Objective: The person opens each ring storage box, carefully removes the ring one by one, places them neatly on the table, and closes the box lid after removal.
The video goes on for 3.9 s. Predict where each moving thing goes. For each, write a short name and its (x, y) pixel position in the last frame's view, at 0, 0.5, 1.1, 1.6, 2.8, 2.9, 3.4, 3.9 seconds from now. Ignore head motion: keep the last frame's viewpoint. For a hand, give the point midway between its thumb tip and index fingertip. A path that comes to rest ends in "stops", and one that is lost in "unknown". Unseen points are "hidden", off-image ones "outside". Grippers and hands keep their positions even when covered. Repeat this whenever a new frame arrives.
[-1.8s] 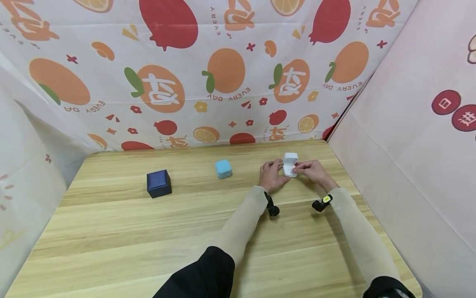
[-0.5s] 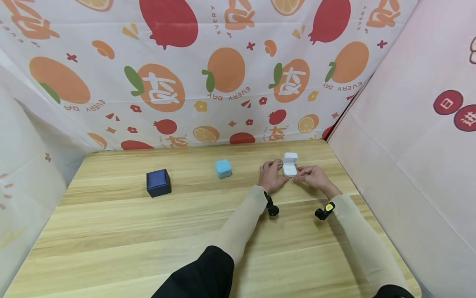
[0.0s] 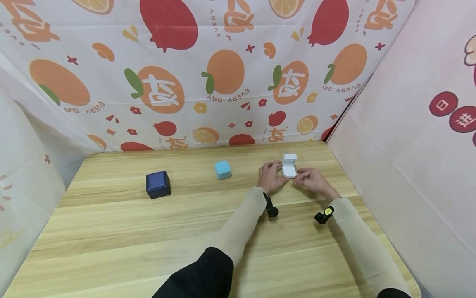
right hand: (283, 183) (282, 184) (283, 184) (284, 184) (283, 178) (283, 177) (283, 176) (290, 161)

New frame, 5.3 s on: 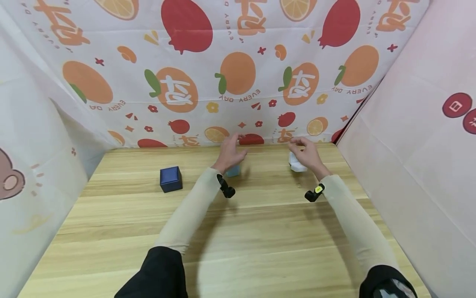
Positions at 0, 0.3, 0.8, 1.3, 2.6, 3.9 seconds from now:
left hand: (234, 143) (226, 142) (218, 145) (215, 150) (214, 166) (217, 168)
right hand: (278, 143) (269, 144) (254, 146) (243, 147) (226, 160) (221, 167)

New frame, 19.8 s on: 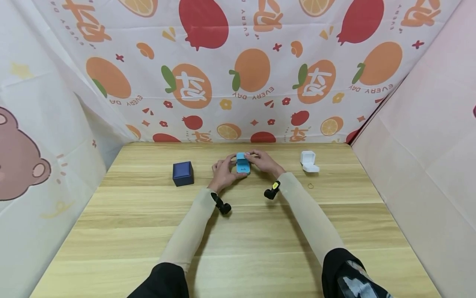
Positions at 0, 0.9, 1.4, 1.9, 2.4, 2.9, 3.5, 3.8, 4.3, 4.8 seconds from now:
right hand: (232, 156) (232, 155) (233, 153) (234, 148) (234, 151) (236, 160) (234, 166) (234, 166) (233, 169) (233, 170)

